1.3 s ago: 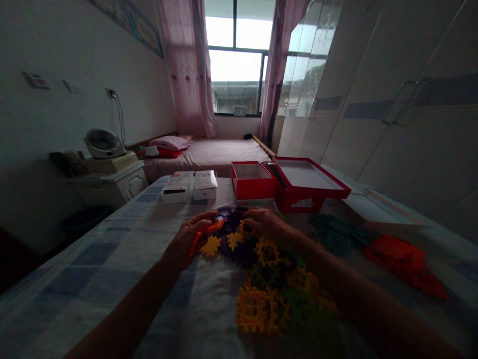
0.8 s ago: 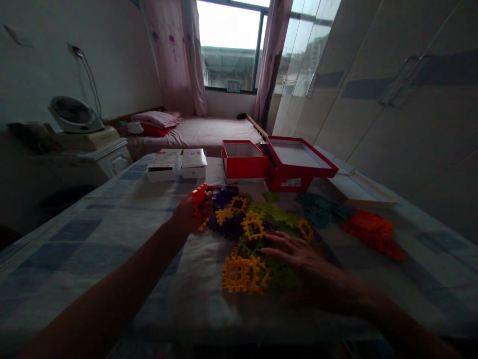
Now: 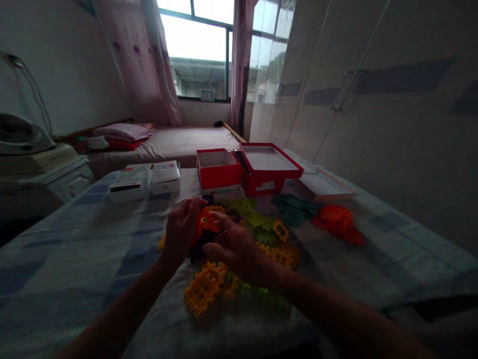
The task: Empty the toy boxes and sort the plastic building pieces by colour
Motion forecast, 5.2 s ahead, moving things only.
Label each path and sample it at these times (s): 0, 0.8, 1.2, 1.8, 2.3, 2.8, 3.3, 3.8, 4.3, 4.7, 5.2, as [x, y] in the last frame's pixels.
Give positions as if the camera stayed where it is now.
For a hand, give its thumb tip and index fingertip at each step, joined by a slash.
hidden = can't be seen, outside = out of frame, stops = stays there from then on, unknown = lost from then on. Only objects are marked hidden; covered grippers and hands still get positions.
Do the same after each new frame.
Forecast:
orange-red building pieces: [207, 222] [301, 225] [328, 225] [334, 228] hidden hidden hidden hidden hidden hidden hidden
small bunch of yellow pieces: hidden hidden hidden [279, 257] [288, 258] [281, 237] [265, 250] [255, 245] [251, 245] [337, 204] [360, 215]
left hand: [201, 200]/[208, 206] [235, 204]/[246, 204] [191, 206]/[196, 205] [229, 248]/[235, 238] [223, 234]/[230, 235] [220, 232]/[226, 232] [245, 283]/[249, 256] [240, 262]/[246, 250] [236, 249]/[244, 241] [226, 236]/[233, 235] [213, 225]/[220, 220]
right hand: [209, 246]/[210, 214] [312, 221]/[311, 209] [334, 227]/[332, 217] [283, 259]/[284, 244] [294, 260]/[288, 238] [287, 237]/[280, 219] [281, 253]/[271, 243] [265, 250]/[256, 230] [261, 253]/[251, 234] [342, 205]/[346, 196] [372, 218]/[375, 216]

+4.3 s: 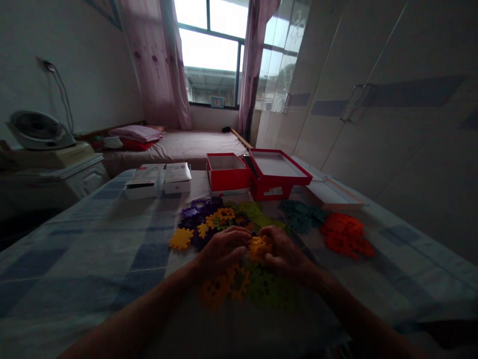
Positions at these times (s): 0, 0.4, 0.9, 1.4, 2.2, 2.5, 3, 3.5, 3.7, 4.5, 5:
small bunch of yellow pieces: [259, 247] [345, 212] [368, 226] [377, 230] stops
large bunch of yellow pieces: [223, 285] [223, 285] [223, 285] [223, 285] [231, 238] [249, 223] [258, 220] [256, 227] [252, 229] [248, 231] [247, 231]
left hand: [245, 250]/[252, 243] [236, 237]/[242, 237] [223, 225]/[230, 222] [200, 209]/[205, 208] [206, 212]/[210, 209] [229, 231]/[231, 220] [228, 229]/[232, 220] [238, 242]/[231, 243] [235, 241]/[241, 228] [233, 243]/[241, 234] [234, 241]/[238, 226]
right hand: [268, 256]/[259, 238] [350, 214]/[353, 205] [379, 229]/[383, 227] [272, 255]/[265, 240] [233, 234]/[232, 231] [255, 214]/[252, 212] [258, 214]/[257, 212] [260, 219]/[258, 220] [254, 224]/[255, 224] [250, 226]/[251, 227] [246, 222]/[246, 222]

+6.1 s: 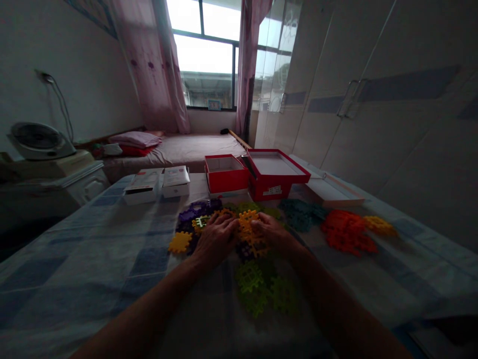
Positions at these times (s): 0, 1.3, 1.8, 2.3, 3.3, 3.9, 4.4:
large bunch of yellow pieces: [249, 227] [312, 196] [388, 209] hidden hidden hidden hidden
few yellow lattice pieces: hidden [204, 223] [204, 223] [204, 223] hidden [213, 227] [197, 215]
yellow square frame piece: hidden [229, 218] [229, 218] [229, 218] [228, 217] [242, 218] [222, 224]
left hand: [236, 237]/[242, 223] [234, 234]/[233, 212] [221, 222]/[222, 207] [190, 205]/[189, 198] [215, 230]/[218, 228] [215, 237]/[211, 224] [199, 208]/[198, 223]
right hand: [250, 222]/[248, 221] [305, 197]/[296, 196] [390, 210]/[392, 205] unknown

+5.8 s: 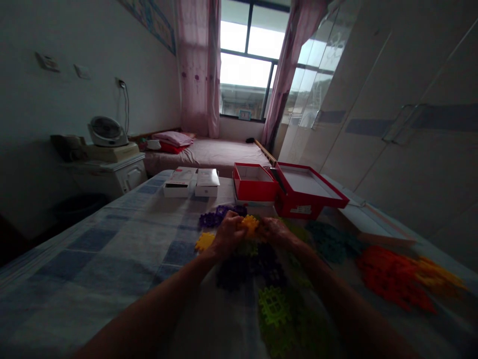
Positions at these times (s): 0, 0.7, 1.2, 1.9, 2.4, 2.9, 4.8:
solid yellow gear piece: [205, 241] [205, 241] [205, 241] [205, 241] [205, 241] [205, 228] hidden
few yellow lattice pieces: [249, 225] [224, 208] [227, 209] [249, 220] [257, 228] [269, 230] hidden
yellow square frame piece: hidden [251, 231] [261, 230] [252, 234] hidden hidden hidden
left hand: [243, 226]/[245, 225] [227, 210]/[223, 204] [232, 211]/[228, 206] [243, 222]/[254, 215] [223, 227]/[219, 225] [204, 223]/[207, 225] [225, 220]/[217, 210]
right hand: [260, 230]/[259, 232] [251, 228]/[250, 231] [260, 229]/[256, 224] [255, 224]/[255, 212] [264, 226]/[259, 220] [270, 224]/[267, 219] unknown

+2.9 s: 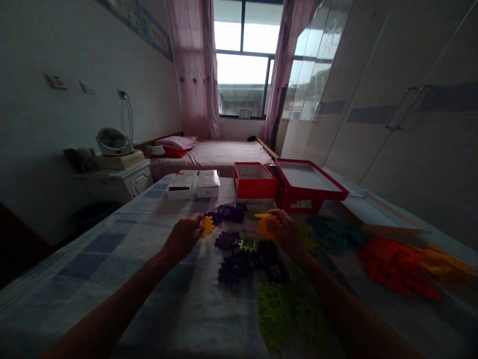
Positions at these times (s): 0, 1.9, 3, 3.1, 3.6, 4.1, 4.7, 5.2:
bunch of purple pieces: [228, 212] [228, 212] [229, 211] [227, 212] [221, 214] [216, 211] [231, 212] [332, 238]
left hand: [205, 222]/[209, 224] [226, 218]/[219, 209] [222, 206]/[224, 205] [221, 206]/[222, 204] [217, 202]/[220, 204] [209, 198]/[213, 201] [228, 203]/[230, 215] [233, 208]/[246, 210]

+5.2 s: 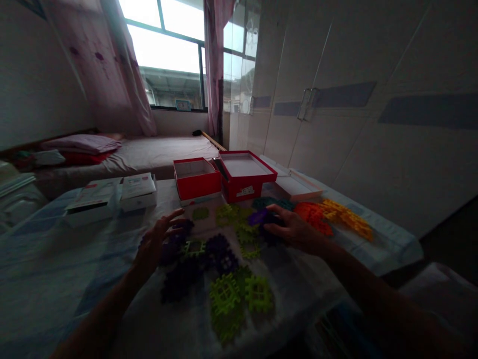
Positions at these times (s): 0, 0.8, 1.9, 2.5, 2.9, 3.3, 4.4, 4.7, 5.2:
bunch of purple pieces: [261, 217] [301, 255] stops
lime green square piece: [258, 294] [258, 294] [244, 235] [236, 233] [236, 233] [236, 233] hidden hidden hidden
bunch of lime green pieces: [224, 294] [224, 294] [224, 294] [224, 294] [220, 291] [222, 295] [230, 278] [233, 213] [227, 218]
pale green lattice piece: [195, 247] [195, 247] [196, 246] [190, 243] [185, 240] [187, 240] hidden hidden hidden
left hand: [163, 216]/[185, 212] [165, 219]/[172, 218] [206, 255]/[207, 237] [194, 235]/[198, 235] [182, 226]/[187, 232] [182, 227]/[188, 229] [202, 249]/[208, 244] [227, 343]/[238, 294] [232, 349]/[244, 304]
right hand: [263, 228]/[260, 218] [299, 240]/[296, 231] [240, 244]/[242, 225] [246, 283]/[239, 267] [227, 289]/[230, 292] [227, 315]/[219, 292] [230, 295]/[227, 275] [230, 221]/[236, 203] [248, 245]/[244, 225]

